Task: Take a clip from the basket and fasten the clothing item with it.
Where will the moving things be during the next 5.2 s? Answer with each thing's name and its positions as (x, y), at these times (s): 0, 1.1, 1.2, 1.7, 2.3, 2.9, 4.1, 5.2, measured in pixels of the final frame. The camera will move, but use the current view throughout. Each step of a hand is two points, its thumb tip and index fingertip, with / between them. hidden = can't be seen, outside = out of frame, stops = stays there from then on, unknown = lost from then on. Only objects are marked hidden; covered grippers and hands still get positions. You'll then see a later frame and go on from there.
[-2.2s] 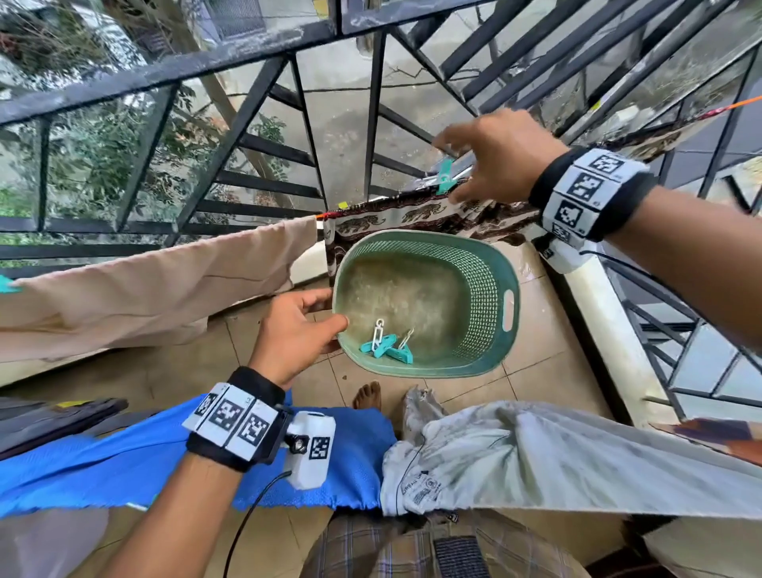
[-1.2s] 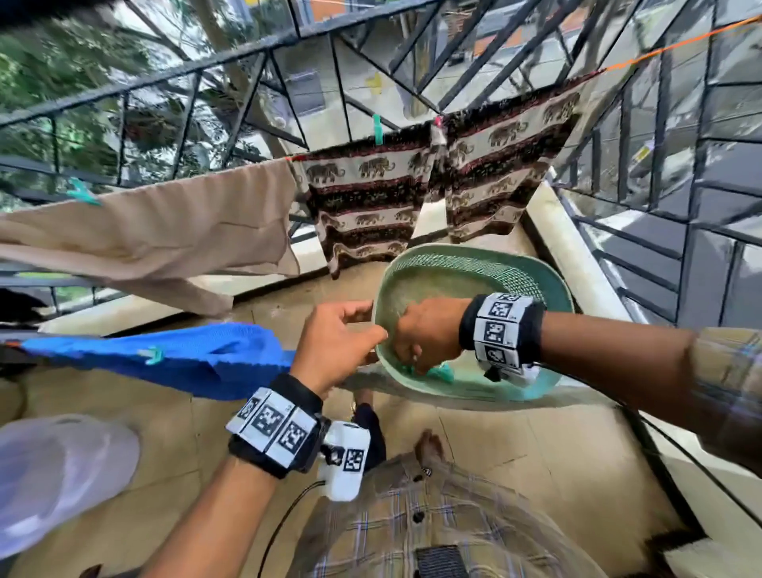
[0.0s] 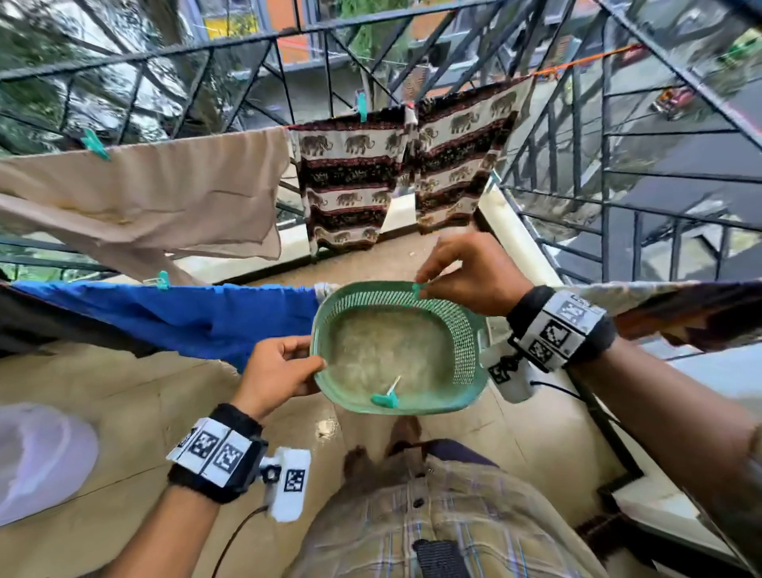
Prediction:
green plastic basket: (400, 347) (424, 351) (424, 349) (423, 347) (445, 375) (443, 388) (527, 406) (736, 368)
teal clothes clip with white spring: (417, 290) (472, 281) stops
teal clothes clip with white spring: (386, 398) (386, 398) (386, 398) (386, 398) (386, 398) (431, 413) (555, 387) outside
left hand: (321, 364)/(331, 347) (354, 376)/(360, 357) (353, 374)/(358, 354) (353, 367)/(363, 347) (370, 390)/(377, 369) (370, 403)/(380, 382) (452, 389)/(470, 373) (664, 355)/(680, 343)
right hand: (417, 295)/(417, 282) (471, 293)/(465, 273) (474, 294)/(464, 267) (434, 311)/(431, 305) (403, 416)/(425, 412) (409, 412)/(403, 396) (536, 394)/(531, 375) outside

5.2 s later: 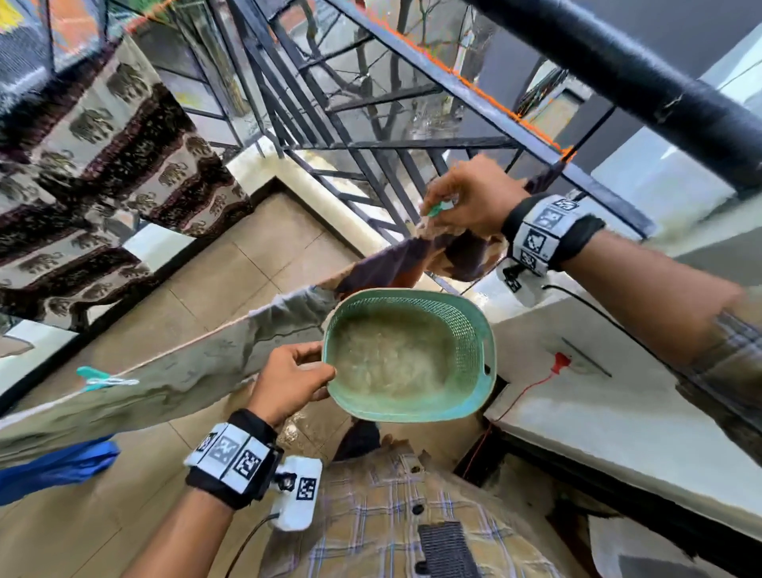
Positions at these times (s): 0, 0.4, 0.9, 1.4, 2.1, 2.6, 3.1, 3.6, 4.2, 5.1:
green plastic basket: (408, 354) (420, 348) (424, 342) (423, 341) (415, 349) (394, 372) (387, 379) (359, 407) outside outside
teal clothes clip with white spring: (438, 210) (441, 187) (453, 193) (452, 180) (452, 180) (452, 180) (452, 180) (452, 180) hidden hidden
brown and purple patchwork cloth: (423, 256) (423, 256) (423, 256) (423, 256) (470, 243) (494, 235) (483, 236) (441, 227) (441, 227) hidden
left hand: (330, 375)/(343, 353) (344, 361)/(353, 338) (349, 357)/(358, 333) (349, 349)/(357, 325) (338, 355)/(348, 329) (318, 375)/(328, 348) (311, 389)/(320, 363) (274, 455)/(278, 426) outside outside
right hand: (433, 223)/(426, 212) (444, 213)/(436, 199) (445, 231)/(438, 220) (478, 230)/(453, 188) (540, 191)/(511, 161) (362, 270)/(361, 268) (327, 286)/(321, 275) (427, 332)/(431, 314) (219, 538)/(238, 532) outside

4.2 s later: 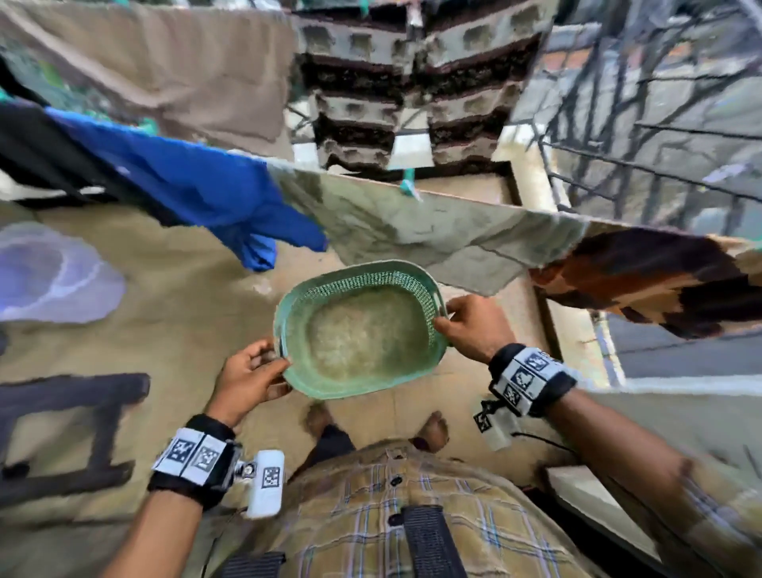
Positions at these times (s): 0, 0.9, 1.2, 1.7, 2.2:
green plastic basket: (361, 330) outside outside outside outside
left hand: (287, 362)/(285, 346) (17, 550)/(11, 550) outside outside outside
right hand: (436, 321)/(443, 330) outside/(11, 319) outside outside outside

